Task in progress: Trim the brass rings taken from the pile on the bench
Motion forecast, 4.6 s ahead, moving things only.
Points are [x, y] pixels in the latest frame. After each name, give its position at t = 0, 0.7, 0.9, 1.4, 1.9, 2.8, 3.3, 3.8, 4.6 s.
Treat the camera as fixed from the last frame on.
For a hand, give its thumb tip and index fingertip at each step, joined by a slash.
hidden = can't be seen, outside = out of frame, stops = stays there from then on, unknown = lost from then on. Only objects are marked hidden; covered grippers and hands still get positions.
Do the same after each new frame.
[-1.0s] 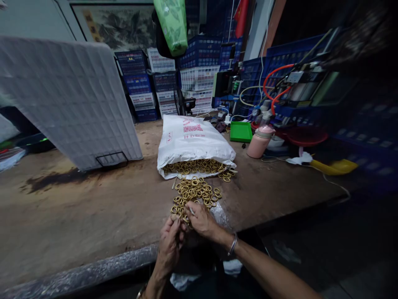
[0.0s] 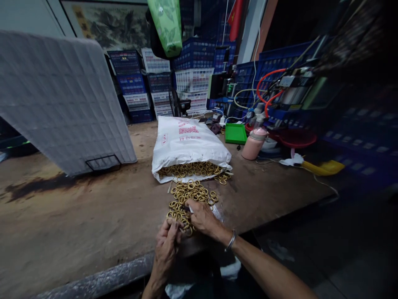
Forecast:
small trimming knife: [189, 208] [181, 223] [180, 224] [195, 190] [200, 179] [193, 207] [194, 211] [190, 212] [190, 212]
handful of brass rings: [178, 226] [173, 225] [172, 227] [174, 231] [170, 237] [185, 221] [186, 225] [183, 223] [182, 225]
left hand: [177, 221]/[180, 228] [178, 224]/[179, 225] [178, 224]/[178, 227] [173, 226]/[181, 234] [172, 223]/[174, 225] [185, 222]/[187, 217] [184, 219]/[185, 227] [181, 220]/[183, 227] [179, 219]/[181, 225]
right hand: [194, 215]/[186, 211] [189, 223]/[182, 220] [188, 223]/[181, 221] [200, 195]/[195, 192] [200, 181]/[200, 179] [186, 211]/[183, 212] [184, 215]/[186, 218] stops

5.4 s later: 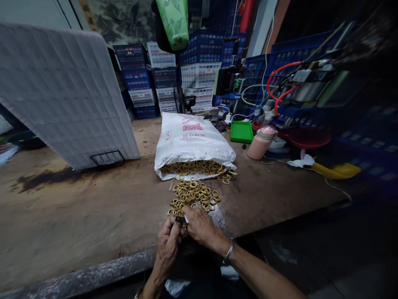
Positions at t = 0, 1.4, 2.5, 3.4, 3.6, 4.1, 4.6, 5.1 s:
small trimming knife: [183, 219] [176, 187] [180, 213] [175, 220] [174, 220] [174, 220] [194, 178] [192, 175]
handful of brass rings: [180, 225] [164, 223] [169, 218] [167, 221] [167, 222] [167, 222] [161, 237] [161, 233]
left hand: [180, 222]/[181, 229] [164, 209]/[167, 209] [170, 218]/[172, 221] [167, 220]/[168, 222] [167, 220]/[168, 223] [167, 223]/[169, 228] [164, 218]/[168, 224] [163, 219]/[166, 222]
right hand: [191, 220]/[185, 217] [180, 190]/[175, 188] [172, 216]/[173, 220] [182, 223]/[175, 222] [181, 223]/[174, 221] [178, 222]/[173, 221] [197, 182]/[194, 180] [193, 177]/[192, 177]

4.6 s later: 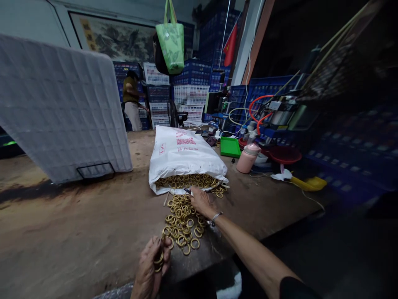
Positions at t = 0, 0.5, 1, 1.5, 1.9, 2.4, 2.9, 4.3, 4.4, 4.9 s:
small trimming knife: [190, 192] [187, 189] [188, 194] [188, 215] [190, 217] [187, 221] [179, 235] [194, 190] [194, 190] [192, 217]
handful of brass rings: [159, 258] [158, 254] [167, 235] [180, 226] [181, 228] [179, 236] [176, 240] [162, 256] [163, 256] [174, 237]
left hand: [162, 236]/[166, 242] [161, 237]/[163, 241] [173, 230]/[172, 226] [181, 229]/[181, 226] [182, 227]/[182, 229] [177, 233]/[176, 236] [176, 234]/[175, 236] [165, 236]/[167, 234] [165, 236]/[167, 237] [179, 228]/[178, 226]
right hand: [193, 196]/[190, 194] [188, 191]/[187, 191] [189, 198]/[184, 194] [181, 218]/[179, 222] [182, 221]/[183, 225] [180, 221]/[178, 229] [187, 238]/[178, 235] [195, 194]/[194, 194] [196, 194]/[195, 193] [185, 216]/[185, 219]

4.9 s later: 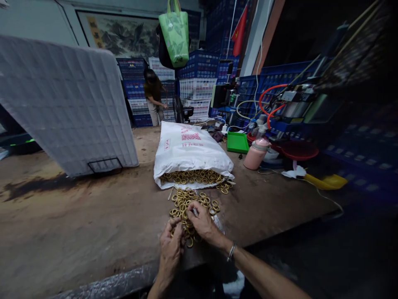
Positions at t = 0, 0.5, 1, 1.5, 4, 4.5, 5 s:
small trimming knife: [195, 212] [190, 224] [190, 219] [187, 232] [212, 226] [211, 228] [214, 230]
handful of brass rings: [177, 230] [179, 233] [179, 234] [177, 237] [201, 230] [202, 233] [204, 243]
left hand: [181, 222]/[181, 220] [183, 232]/[185, 232] [181, 231]/[181, 236] [184, 229]/[183, 233] [203, 228]/[202, 229] [206, 238]/[206, 239] [203, 244]/[202, 248]
right hand: [188, 211]/[189, 213] [181, 225]/[184, 230] [182, 220]/[183, 230] [194, 237]/[186, 232] [204, 221]/[204, 226] [203, 226]/[205, 233] [206, 228]/[206, 240]

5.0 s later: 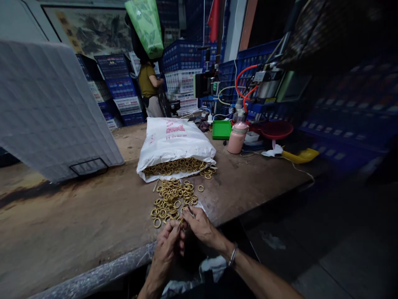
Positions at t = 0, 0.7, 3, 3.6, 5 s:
small trimming knife: [191, 212] [184, 227] [192, 220] [185, 227] [175, 201]
handful of brass rings: [181, 224] [178, 229] [183, 226] [178, 228] [164, 248]
left hand: [179, 225]/[180, 229] [178, 227]/[179, 231] [185, 226]/[185, 229] [178, 226]/[178, 229] [165, 230]/[169, 231]
right hand: [183, 210]/[184, 221] [189, 232]/[181, 228] [184, 221]/[187, 226] [189, 230]/[183, 230] [180, 204]/[178, 200]

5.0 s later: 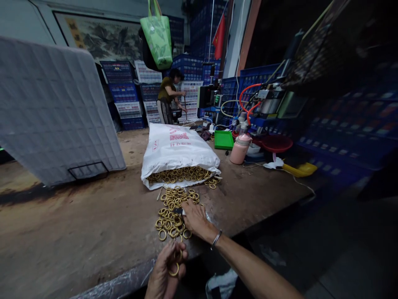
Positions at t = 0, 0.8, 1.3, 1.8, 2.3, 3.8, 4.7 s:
small trimming knife: [180, 211] [189, 229] [192, 225] [185, 241] [200, 222] [194, 229] [187, 241]
handful of brass rings: [174, 264] [178, 237] [183, 237] [179, 245] [184, 267] [183, 239] [178, 246]
left hand: [175, 243]/[178, 245] [185, 238]/[184, 236] [183, 236]/[182, 242] [182, 238]/[181, 241] [186, 252]/[193, 265] [182, 236]/[183, 242] [184, 239]/[182, 244]
right hand: [186, 215]/[183, 210] [181, 229]/[184, 235] [185, 223]/[187, 235] [192, 246]/[184, 239] [205, 226]/[199, 220] [185, 230]/[189, 237] [194, 246]/[186, 240]

